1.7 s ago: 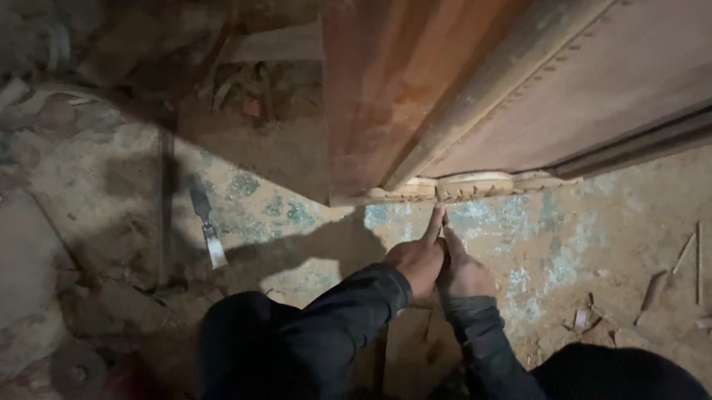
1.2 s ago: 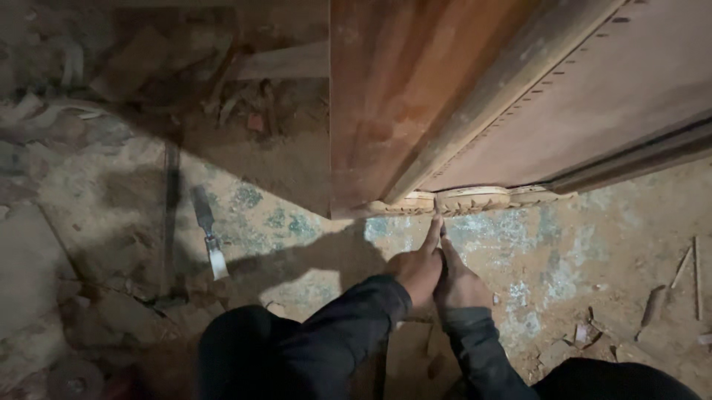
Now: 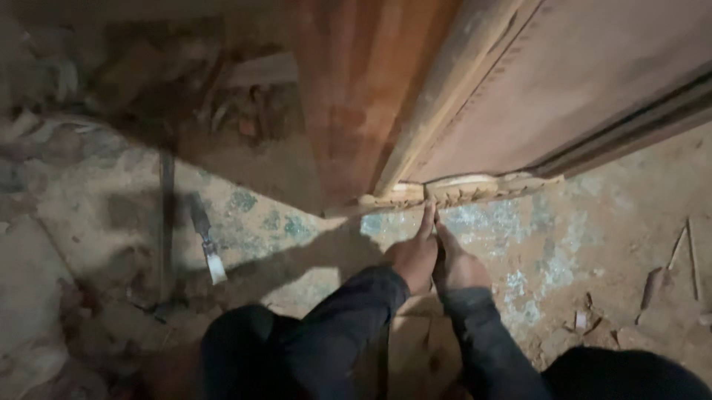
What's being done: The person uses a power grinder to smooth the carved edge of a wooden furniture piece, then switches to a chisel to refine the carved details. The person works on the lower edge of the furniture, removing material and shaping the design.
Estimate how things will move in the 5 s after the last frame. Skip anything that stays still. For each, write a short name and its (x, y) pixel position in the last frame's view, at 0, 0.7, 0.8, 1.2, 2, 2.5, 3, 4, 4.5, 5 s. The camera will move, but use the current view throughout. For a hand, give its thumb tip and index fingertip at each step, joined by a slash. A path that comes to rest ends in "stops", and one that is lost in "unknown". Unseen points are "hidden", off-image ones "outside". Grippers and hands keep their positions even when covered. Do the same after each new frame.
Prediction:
slim metal hand file: (434, 219) (436, 221) (438, 223) (440, 223) (442, 219) (443, 223) (450, 215) (456, 219) (462, 219) (463, 221)
left hand: (421, 265)/(431, 239) (420, 272)/(435, 218) (419, 271)/(429, 250) (426, 276)/(436, 243) (428, 276)/(433, 251) (431, 269)/(435, 247) (429, 274)/(448, 221) (435, 265)/(448, 233) (443, 269)/(451, 248) (447, 260)/(451, 240)
right hand: (437, 247)/(439, 224) (440, 247)/(441, 227) (443, 250)/(445, 231) (445, 256)/(446, 232) (451, 248)/(450, 230) (450, 249)/(449, 229) (455, 241)/(454, 223) (460, 247)/(461, 229) (469, 255)/(469, 230) (469, 247)/(470, 227)

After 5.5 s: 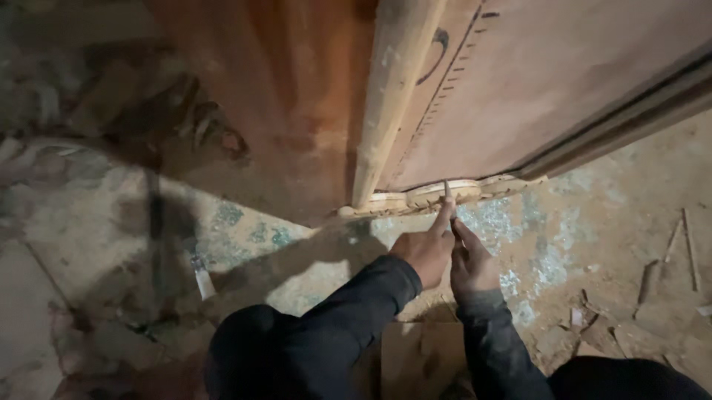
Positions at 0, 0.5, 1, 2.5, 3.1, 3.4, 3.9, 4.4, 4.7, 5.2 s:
slim metal hand file: (452, 214) (438, 222) (433, 221) (394, 234) (395, 231) (388, 233) (377, 233) (373, 227) stops
left hand: (435, 263)/(443, 247) (435, 260)/(432, 242) (423, 268)/(427, 249) (387, 267)/(391, 257) (394, 271)/(393, 253) (419, 288)/(413, 266) (383, 254)/(383, 243) (363, 257)/(363, 248) (352, 267)/(360, 249) (344, 280)/(356, 259)
right hand: (459, 249)/(459, 225) (436, 254)/(442, 228) (438, 245)/(438, 229) (403, 265)/(400, 236) (382, 272)/(399, 238) (380, 271)/(387, 242) (381, 272)/(381, 244) (378, 260)/(377, 233) stops

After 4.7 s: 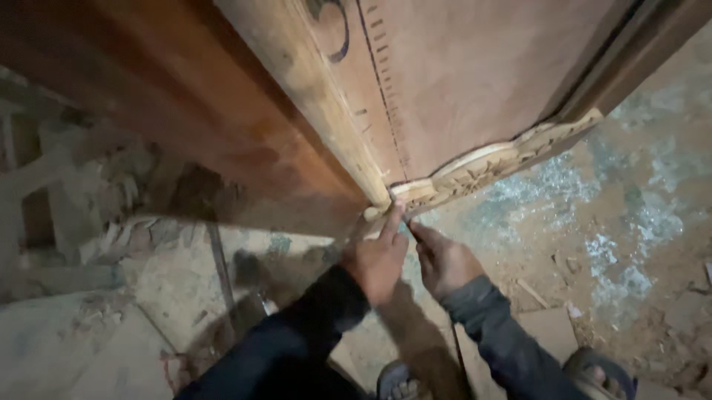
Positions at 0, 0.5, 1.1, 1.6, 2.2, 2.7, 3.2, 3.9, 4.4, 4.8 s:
slim metal hand file: (406, 219) (409, 220) (412, 219) (414, 220) (416, 228) (412, 223) (404, 231) (402, 234) (398, 227) (399, 224)
left hand: (397, 266)/(400, 245) (391, 281)/(399, 257) (395, 275)/(402, 254) (396, 276)/(403, 261) (404, 270)/(406, 260) (403, 265)/(401, 263) (390, 257)/(383, 256) (391, 258)/(390, 248) (390, 255)/(387, 252) (387, 257)/(386, 252)
right hand: (421, 247)/(414, 225) (426, 250)/(421, 228) (429, 249)/(424, 226) (431, 256)/(425, 232) (430, 257)/(426, 233) (429, 258)/(424, 232) (416, 254)/(405, 234) stops

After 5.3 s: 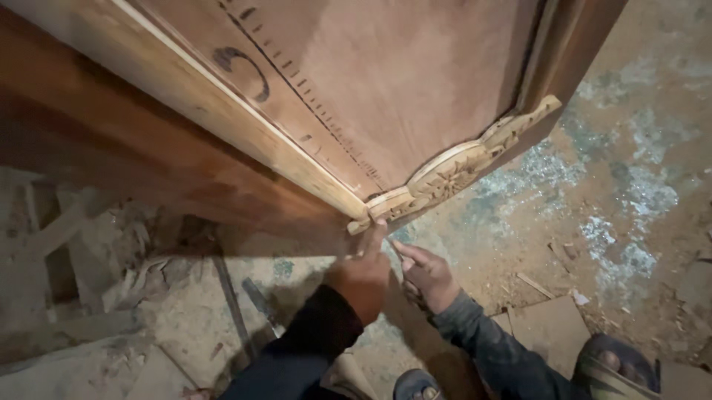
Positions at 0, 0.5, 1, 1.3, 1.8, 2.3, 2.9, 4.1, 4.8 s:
slim metal hand file: (388, 239) (394, 237) (395, 234) (400, 236) (398, 237) (395, 231) (399, 233) (399, 223) (401, 224)
left hand: (376, 272)/(376, 264) (392, 268)/(388, 264) (388, 288)/(389, 273) (393, 281)/(392, 269) (396, 283)/(394, 272) (391, 272)/(389, 262) (394, 282)/(395, 270) (396, 251)/(393, 248) (401, 261)/(398, 257)
right hand: (401, 262)/(389, 240) (408, 263)/(403, 238) (414, 266)/(406, 240) (418, 260)/(414, 237) (411, 263)/(404, 240) (411, 257)/(406, 237) (419, 266)/(411, 238) (417, 253)/(411, 231) (418, 250)/(412, 229)

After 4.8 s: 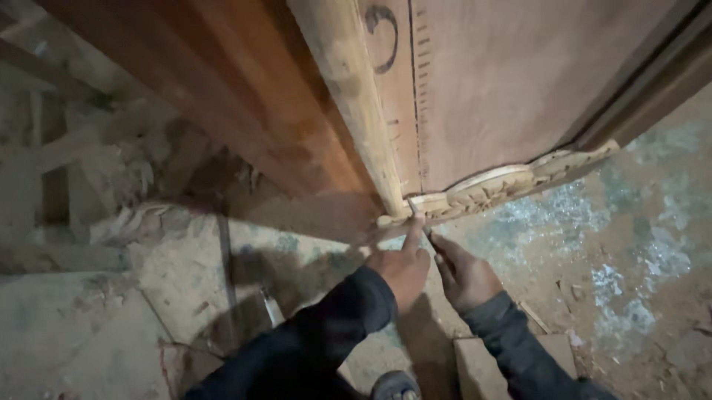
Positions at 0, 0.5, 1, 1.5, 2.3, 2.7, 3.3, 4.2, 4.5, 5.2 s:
left hand: (418, 266)/(414, 261) (413, 279)/(414, 270) (417, 271)/(415, 267) (403, 289)/(411, 270) (411, 277)/(411, 264) (406, 286)/(412, 269) (405, 279)/(404, 270) (402, 273)/(403, 259) (384, 249)/(387, 246) (378, 288)/(383, 280)
right hand: (438, 259)/(436, 237) (443, 259)/(441, 240) (441, 258)/(438, 236) (441, 262)/(437, 241) (439, 259)/(434, 235) (437, 261)/(432, 238) (437, 257)/(431, 236) (431, 256)/(426, 232) (440, 264)/(425, 235) (427, 266)/(418, 236)

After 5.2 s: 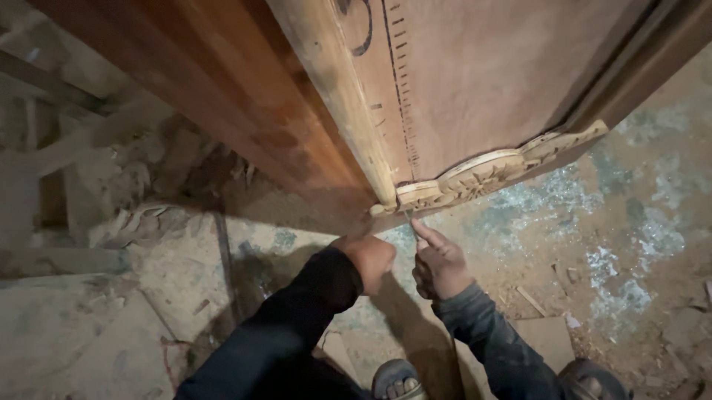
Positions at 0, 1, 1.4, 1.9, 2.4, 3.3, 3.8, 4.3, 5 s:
slim metal hand file: (413, 223) (416, 224) (412, 227) (408, 229) (407, 233) (401, 232) (402, 228) (411, 230) (417, 229)
left hand: (375, 277)/(379, 270) (387, 268)/(385, 200) (387, 252)/(403, 220) (391, 258)/(398, 215) (382, 267)/(400, 220) (377, 257)/(396, 217) (384, 256)/(396, 211) (405, 262)/(405, 213) (392, 285)/(407, 215)
right hand: (422, 254)/(412, 226) (427, 252)/(416, 224) (419, 250)/(410, 222) (409, 257)/(408, 226) (406, 259)/(406, 225) (406, 262)/(403, 225) (407, 261)/(404, 223) (413, 261)/(412, 221) (425, 256)/(413, 230)

